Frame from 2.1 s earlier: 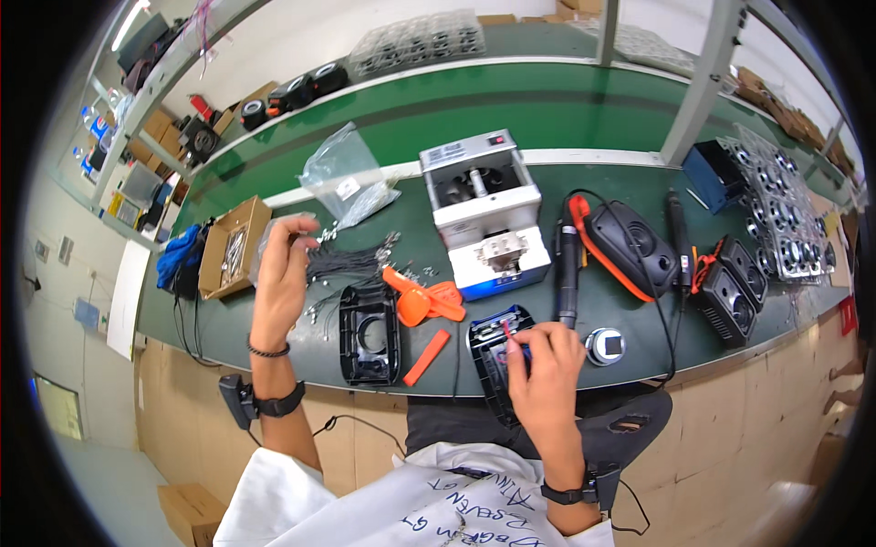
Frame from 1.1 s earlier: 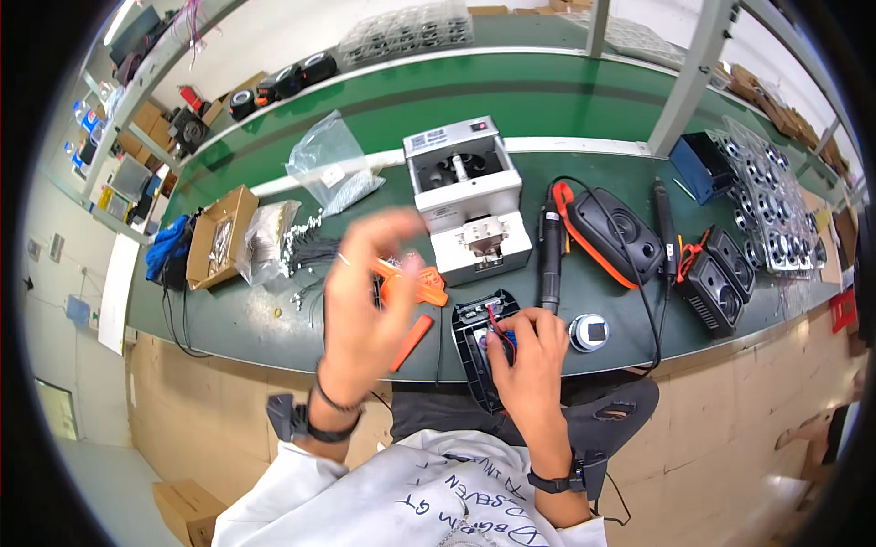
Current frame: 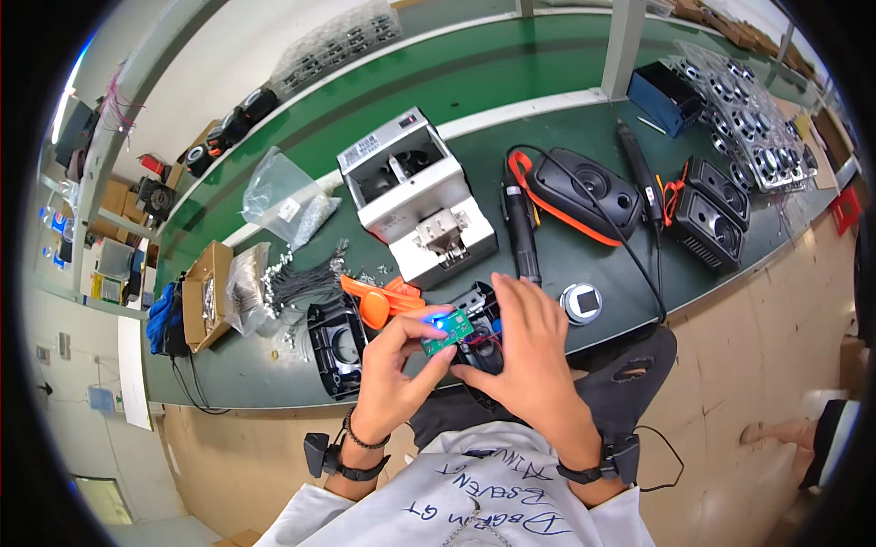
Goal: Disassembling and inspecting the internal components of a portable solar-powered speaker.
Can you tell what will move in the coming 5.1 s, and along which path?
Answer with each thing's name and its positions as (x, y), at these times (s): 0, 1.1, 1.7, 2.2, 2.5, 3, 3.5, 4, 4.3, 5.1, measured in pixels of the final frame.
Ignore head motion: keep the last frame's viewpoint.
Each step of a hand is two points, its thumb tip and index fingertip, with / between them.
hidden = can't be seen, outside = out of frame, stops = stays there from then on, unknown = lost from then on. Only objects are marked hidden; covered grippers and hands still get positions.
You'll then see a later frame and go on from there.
green circuit board: (446, 331) (484, 383) (458, 377) (473, 381) (473, 374) (458, 373) (478, 363) hidden hidden hidden
blue cylindrical battery: (495, 325) (515, 334) stops
left hand: (454, 353)/(443, 335) (481, 399)/(483, 368) (477, 385)/(471, 366) (489, 393)/(485, 373) (493, 387)/(490, 370) (476, 378)/(472, 361) (490, 377)/(491, 360) (461, 347)/(460, 335) (451, 341)/(450, 328) (450, 333)/(450, 326)
right hand: (477, 360)/(507, 285) (506, 394)/(516, 368) (607, 299)/(611, 286) (483, 296)/(486, 281) (683, 243)/(680, 237) (719, 272)/(716, 267) (672, 317)/(673, 313) (701, 340)/(706, 334) (699, 360)/(708, 357) (640, 358)/(667, 353)

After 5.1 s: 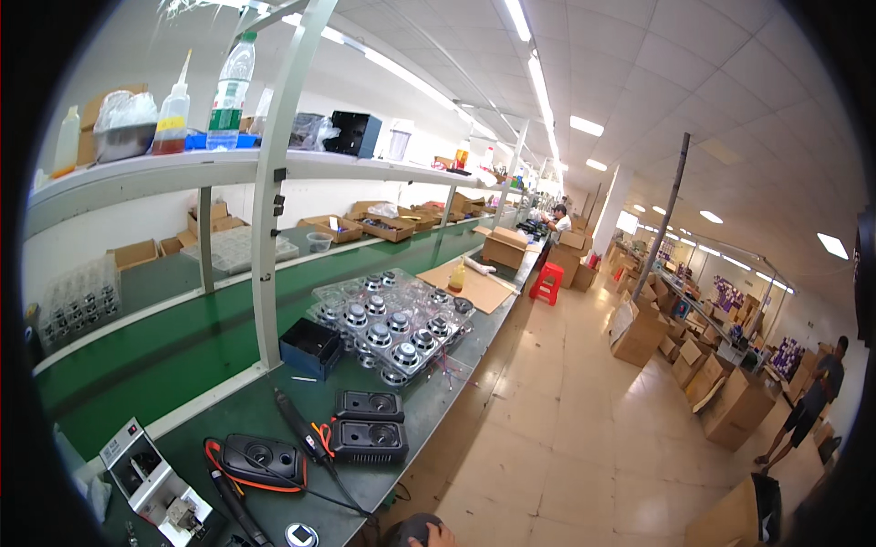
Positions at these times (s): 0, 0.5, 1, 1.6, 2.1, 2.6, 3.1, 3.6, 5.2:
left hand: outside outside outside outside (478, 443)/(472, 440) (493, 468)/(487, 474) outside outside (520, 367)/(522, 373)
right hand: (412, 540)/(432, 522) outside/(433, 525) outside/(433, 524) outside outside (586, 539)/(582, 543) (640, 490)/(634, 501) (639, 444)/(635, 454) (610, 371)/(608, 376)

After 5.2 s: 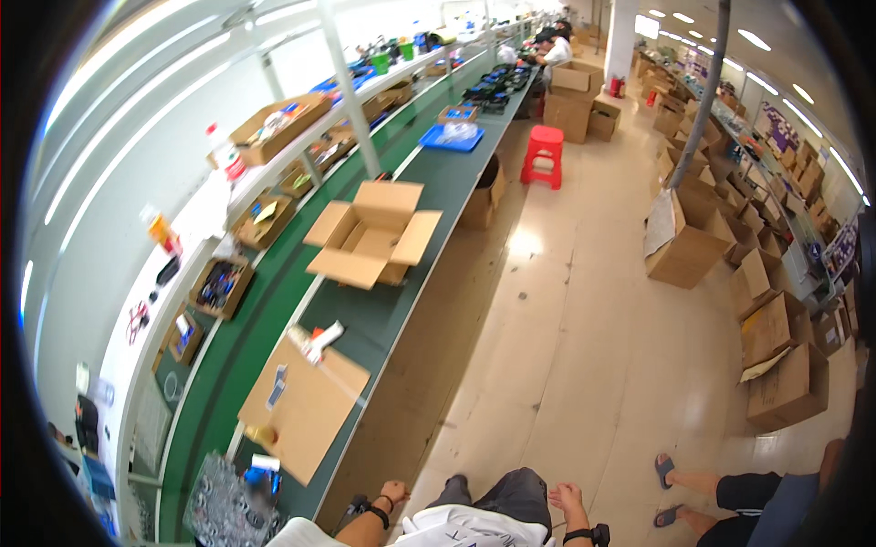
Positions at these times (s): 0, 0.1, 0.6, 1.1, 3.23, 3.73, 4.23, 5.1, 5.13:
left hand: (404, 485)/(408, 490) (417, 438)/(421, 441) (490, 344)/(491, 349) (510, 275)/(502, 279) (703, 150)/(706, 155) (749, 65)/(756, 70) (788, 72)/(797, 80) outside outside
right hand: (557, 483)/(556, 484) (571, 463)/(569, 463) (630, 319)/(627, 323) (635, 246)/(633, 249) (492, 88)/(489, 92) unknown

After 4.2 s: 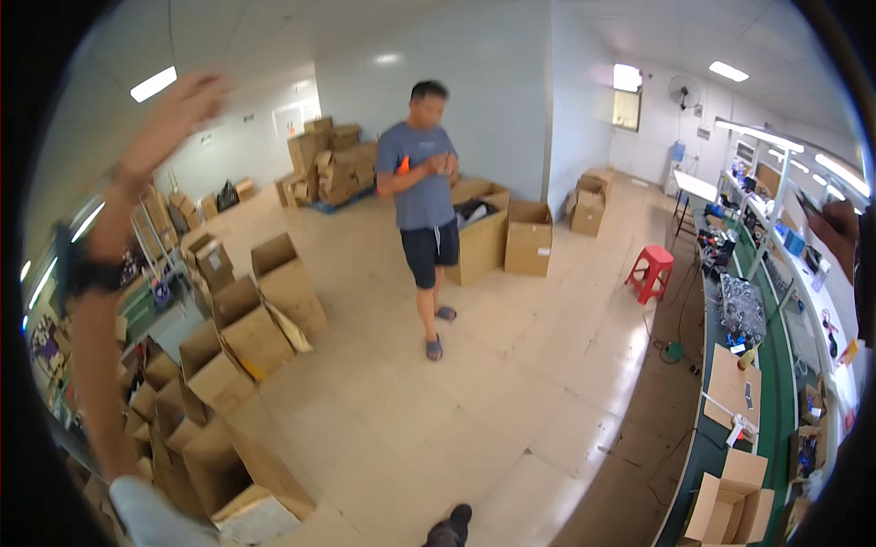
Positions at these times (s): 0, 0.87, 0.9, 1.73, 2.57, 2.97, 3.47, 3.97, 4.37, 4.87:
black and red cutting pliers: (813, 213) (688, 240) (689, 235) (737, 188) (729, 222) (726, 234) (704, 229) (693, 241) stops
left hand: (210, 99)/(215, 98) (658, 251)/(658, 251) (656, 243)/(655, 244) (637, 111)/(638, 110) (692, 168)/(694, 169) (709, 210)/(711, 212) (701, 235)/(704, 238) (697, 242)/(700, 243) stops
right hand: (810, 236)/(815, 236) (687, 240)/(684, 239) (689, 235)/(685, 234) (735, 190)/(735, 189) (734, 194)/(735, 196) (720, 232)/(727, 236) (703, 231)/(703, 232) (693, 240)/(695, 243) (696, 244)/(698, 248) (691, 240)/(695, 244)

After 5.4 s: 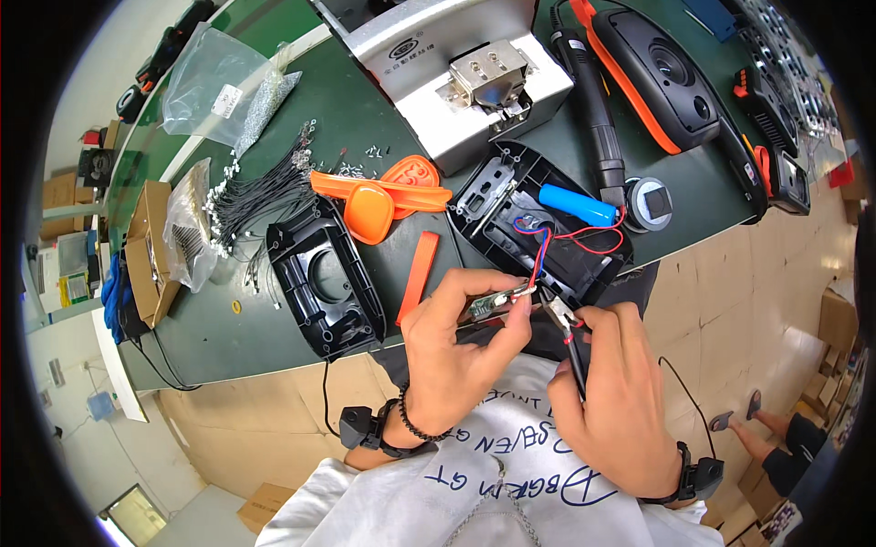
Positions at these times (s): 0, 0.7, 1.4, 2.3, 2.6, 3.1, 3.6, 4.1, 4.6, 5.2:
green circuit board: (495, 302) (506, 315) (503, 322) (510, 319) (507, 320) (507, 317) (509, 313) (510, 325) (507, 319) (504, 312)
black and red cutting pliers: (569, 335) (564, 343) (566, 344) (570, 344) (565, 341) (569, 338) (597, 349) (556, 351) (557, 351) (559, 333)
left hand: (523, 304)/(509, 283) (528, 309)/(513, 292) (521, 313)/(512, 298) (519, 316)/(518, 287) (520, 315)/(517, 290) (513, 309)/(510, 291) (522, 316)/(520, 285) (511, 322)/(521, 287) stops
right hand: (564, 371)/(585, 319) (563, 379)/(580, 322) (559, 376)/(573, 335) (565, 377)/(586, 324) (564, 374)/(583, 320) (570, 365)/(581, 329) (594, 378)/(609, 329) (557, 384)/(573, 326) (559, 379)/(569, 333) (573, 361)/(551, 348)

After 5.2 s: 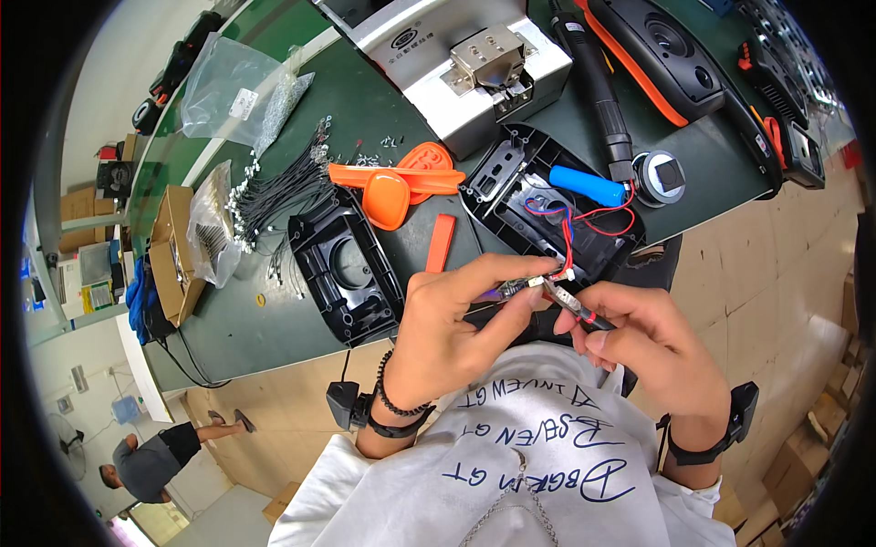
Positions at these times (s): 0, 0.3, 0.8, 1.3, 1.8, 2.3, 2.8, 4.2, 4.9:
green circuit board: (520, 286) (520, 274) (528, 293) (520, 292) (509, 279) (512, 275) (521, 284) (462, 260) (446, 297)
black and red cutting pliers: (578, 309) (592, 315) (589, 315) (590, 315) (613, 315) (593, 307) (587, 304) (629, 328) (701, 179)
left hand: (528, 295)/(543, 263) (531, 286)/(539, 253) (539, 291)/(538, 260) (534, 292)/(534, 265) (526, 288)/(518, 255) (539, 292)/(531, 246) (541, 280)/(533, 248) (493, 282)/(471, 230) (480, 314)/(431, 247)
right hand: (593, 338)/(571, 326) (591, 356)/(579, 313) (586, 354)/(604, 291) (592, 340)/(594, 300) (610, 350)/(618, 289) (592, 341)/(603, 284) (587, 337)/(598, 283) (628, 365)/(628, 297) (703, 183)/(715, 153)

